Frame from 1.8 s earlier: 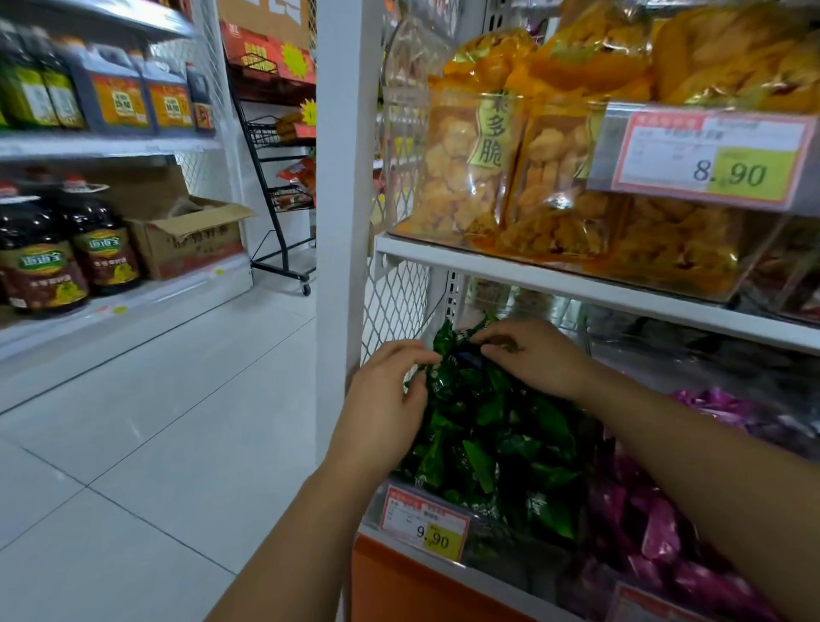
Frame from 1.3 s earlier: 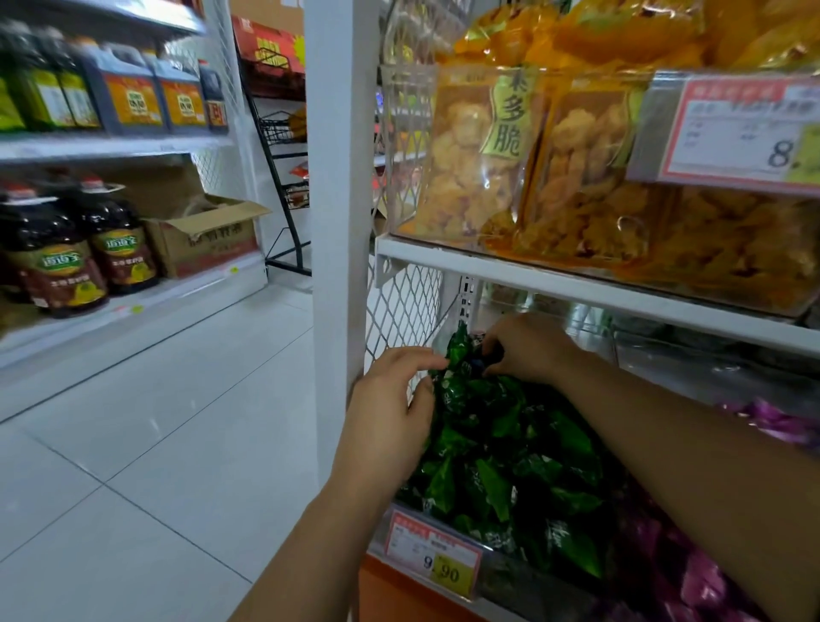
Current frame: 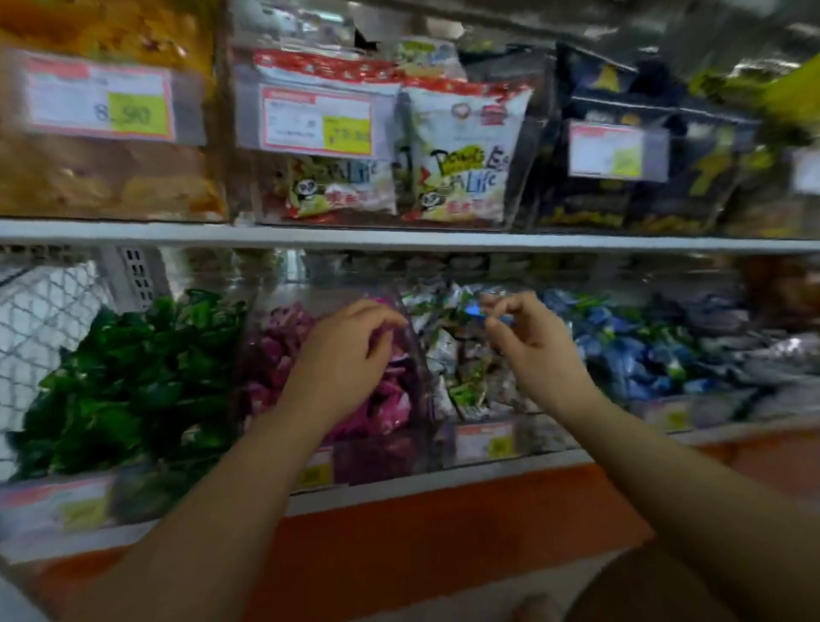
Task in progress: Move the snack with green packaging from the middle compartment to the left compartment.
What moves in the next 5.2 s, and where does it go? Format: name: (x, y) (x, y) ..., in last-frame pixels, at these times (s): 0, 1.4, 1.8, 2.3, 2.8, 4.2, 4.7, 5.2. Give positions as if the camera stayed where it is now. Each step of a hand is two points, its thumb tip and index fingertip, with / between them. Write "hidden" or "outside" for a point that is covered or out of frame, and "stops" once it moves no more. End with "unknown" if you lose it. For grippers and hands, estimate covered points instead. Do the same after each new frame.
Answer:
small pink snack packet: hidden hidden hidden hidden (121, 317) (308, 328) hidden hidden
left hand: (387, 329)/(404, 320) (140, 369)/(163, 351) (10, 374)/(34, 343) (38, 348)/(62, 321) (36, 347)/(61, 321) (46, 367)/(74, 345) (162, 297)/(171, 273) (181, 319)/(178, 308)
right hand: (487, 316)/(489, 324) (271, 350)/(268, 321) (109, 341)/(106, 314) (122, 329)/(119, 325) (144, 306)/(148, 323) (327, 326)/(310, 321) (223, 324)/(220, 320) (224, 323)/(216, 316)

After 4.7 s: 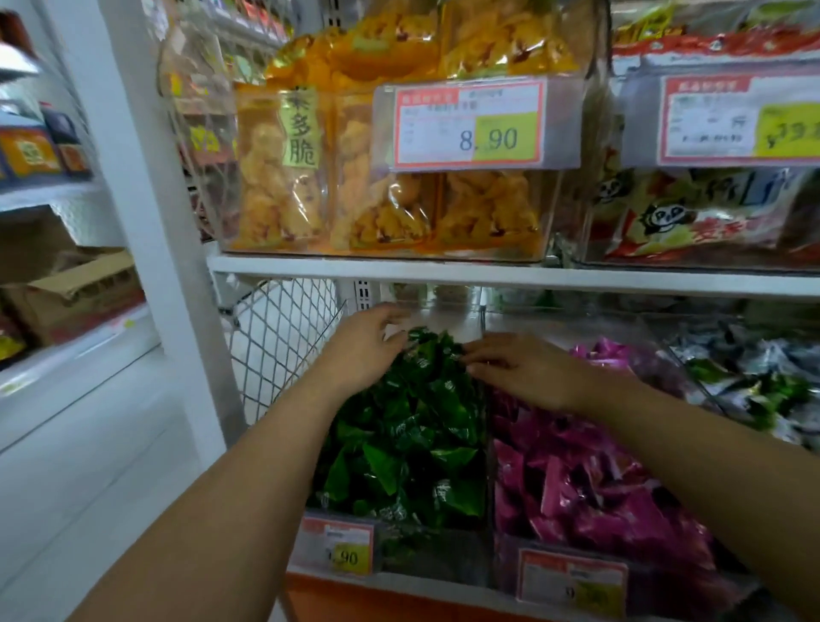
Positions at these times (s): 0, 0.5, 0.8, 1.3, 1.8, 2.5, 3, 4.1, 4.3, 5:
small white and green snack packet: hidden hidden (398, 335) (432, 330) (763, 357) hidden hidden hidden hidden hidden
left hand: (406, 329)/(411, 304) (407, 348)/(403, 337) (405, 348)/(400, 336) (432, 332)/(428, 318) (560, 401)/(571, 390) (558, 398)/(569, 387) (382, 364)/(393, 352) (394, 340)/(404, 343) (445, 321)/(452, 306) (419, 317)/(433, 311)
right hand: (465, 366)/(453, 357) (464, 364)/(449, 353) (464, 364)/(448, 352) (465, 360)/(458, 308) (760, 363)/(756, 333) (788, 367)/(759, 336) (484, 384)/(464, 366) (479, 353)/(459, 341) (479, 355)/(459, 341) (482, 347)/(466, 325)

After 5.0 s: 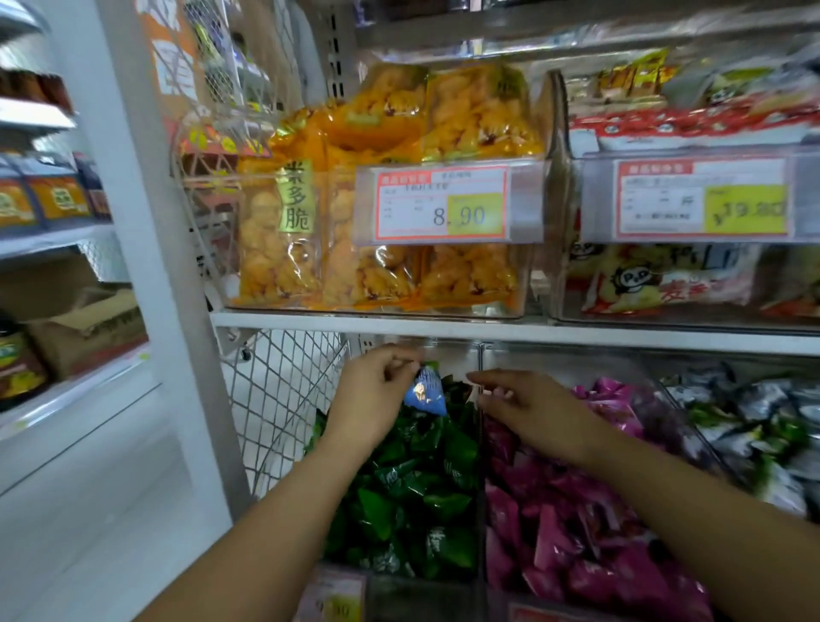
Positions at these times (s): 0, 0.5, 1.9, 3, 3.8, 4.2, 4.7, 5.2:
small blue and green snack packet: (425, 390) (705, 468) hidden hidden hidden hidden hidden hidden
small white and green snack packet: hidden hidden hidden (455, 387) (471, 387) (677, 409) (772, 459) hidden
left hand: (414, 360)/(427, 355) (685, 410)/(706, 399) (497, 434)/(517, 428) (454, 385)/(455, 384) (386, 418)/(404, 391) (481, 423)/(487, 406) (540, 448)/(550, 425) (421, 371)/(432, 363)
right hand: (476, 391)/(461, 368) (702, 443)/(689, 389) (573, 429)/(540, 416) (510, 409)/(468, 396) (454, 396)/(450, 367) (668, 417)/(654, 374) (796, 462)/(757, 414) (565, 408)/(538, 381)

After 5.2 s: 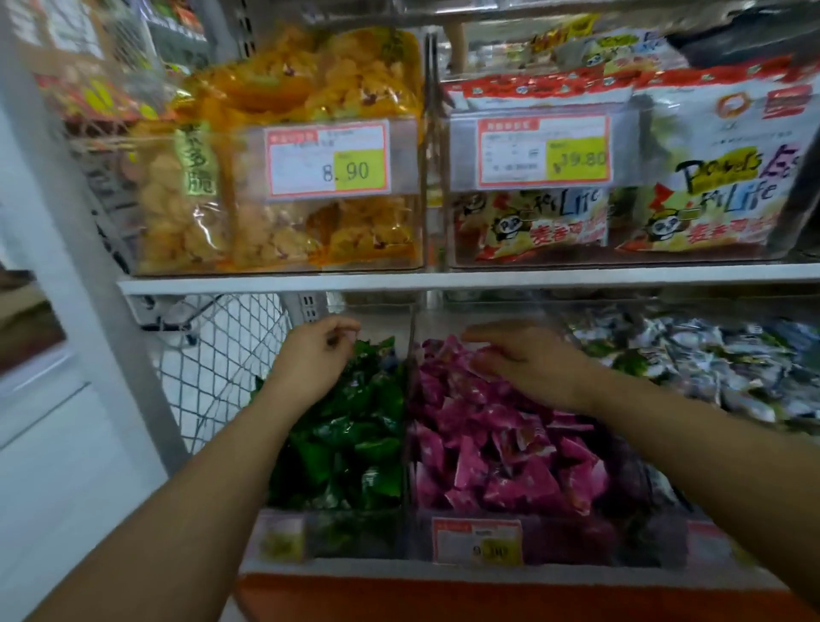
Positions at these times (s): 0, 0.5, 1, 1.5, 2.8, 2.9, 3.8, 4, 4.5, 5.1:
small blue and green snack packet: hidden (384, 348) (390, 332) (622, 367) outside outside hidden hidden hidden hidden
left hand: (350, 331)/(361, 323) (380, 347)/(382, 349) (366, 320)/(381, 306) (576, 345)/(596, 327) (684, 384)/(699, 376) (684, 383)/(699, 377) (450, 387)/(459, 374) (342, 387)/(353, 372) (309, 344)/(322, 332) (368, 360)/(371, 349)
right hand: (474, 350)/(455, 331) (415, 345)/(395, 330) (417, 347)/(406, 314) (619, 364)/(615, 329) outside outside (550, 365)/(530, 364) (430, 370)/(414, 364) (389, 344)/(384, 336) (397, 340)/(387, 332)

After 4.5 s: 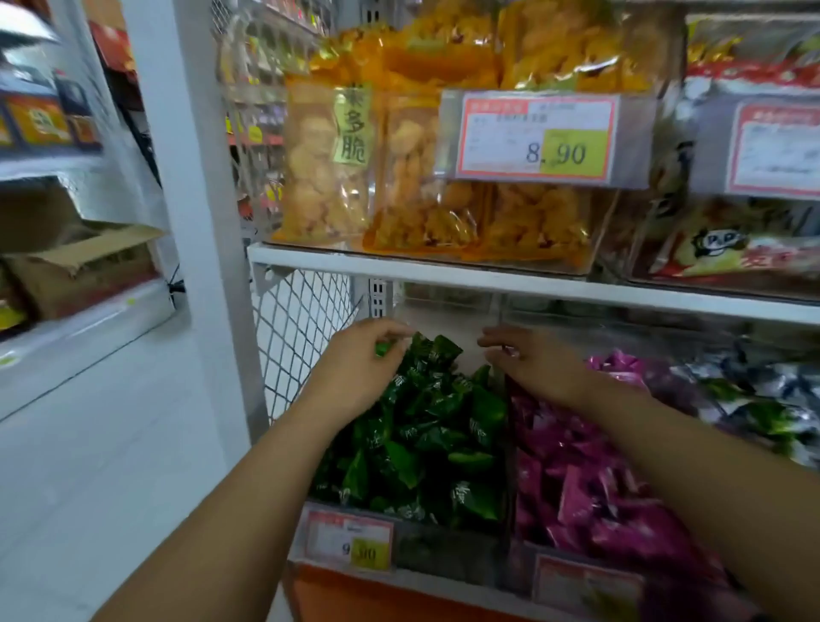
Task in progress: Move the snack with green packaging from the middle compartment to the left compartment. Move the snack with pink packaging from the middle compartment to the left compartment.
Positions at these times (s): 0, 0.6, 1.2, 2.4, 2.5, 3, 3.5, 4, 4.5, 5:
small blue and green snack packet: hidden hidden hidden hidden hidden hidden hidden (444, 357) (457, 347) (540, 389)
left hand: (406, 337)/(417, 326) (446, 361)/(447, 349) (414, 335)/(416, 354) (418, 365)/(430, 337) (416, 363)/(432, 338) (417, 357)/(444, 353) (440, 348)/(442, 349) (435, 351)/(433, 349) (439, 323)/(441, 320) (442, 346)/(456, 352)
right hand: (483, 350)/(473, 339) (490, 346)/(474, 335) (490, 345)/(474, 332) (487, 345)/(470, 337) (487, 346)/(470, 337) (488, 345)/(471, 338) (488, 344)/(471, 337) (488, 345)/(470, 337) (465, 356)/(461, 314) (540, 367)/(530, 358)

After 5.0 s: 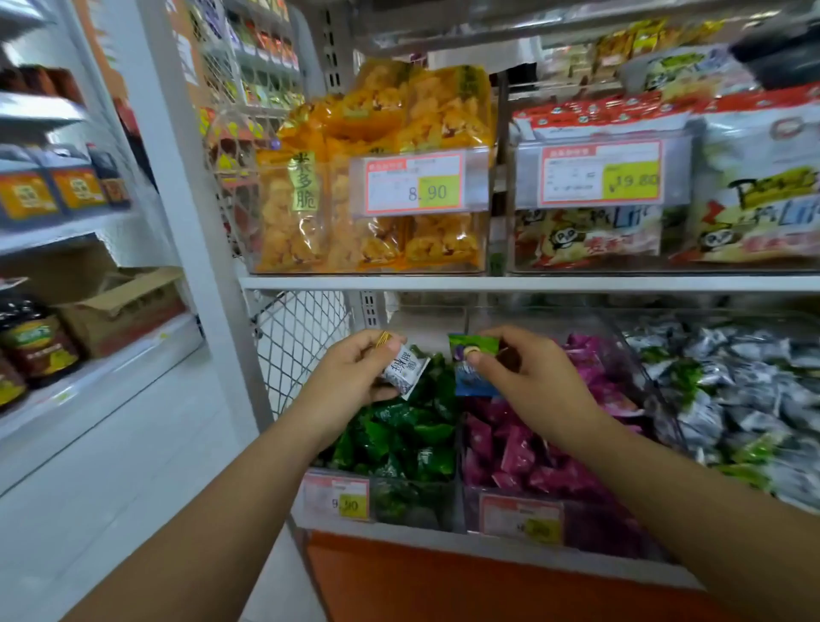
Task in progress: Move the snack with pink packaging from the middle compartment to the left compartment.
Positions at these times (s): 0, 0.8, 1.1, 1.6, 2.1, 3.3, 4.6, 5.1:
small blue and green snack packet: (473, 364) outside hidden hidden hidden hidden hidden hidden
small white and green snack packet: (404, 367) outside outside outside hidden hidden hidden hidden
small white and green snack packet: hidden hidden hidden hidden hidden hidden (653, 341) (703, 345)
left hand: (397, 339)/(409, 342) outside outside outside (492, 389)/(506, 383) (422, 349)/(428, 343) (499, 365)/(503, 353) (503, 374)/(514, 367)
right hand: (469, 347)/(465, 341) outside outside outside (573, 379)/(552, 376) (463, 345)/(447, 338) (638, 343)/(649, 318) (715, 351)/(708, 324)

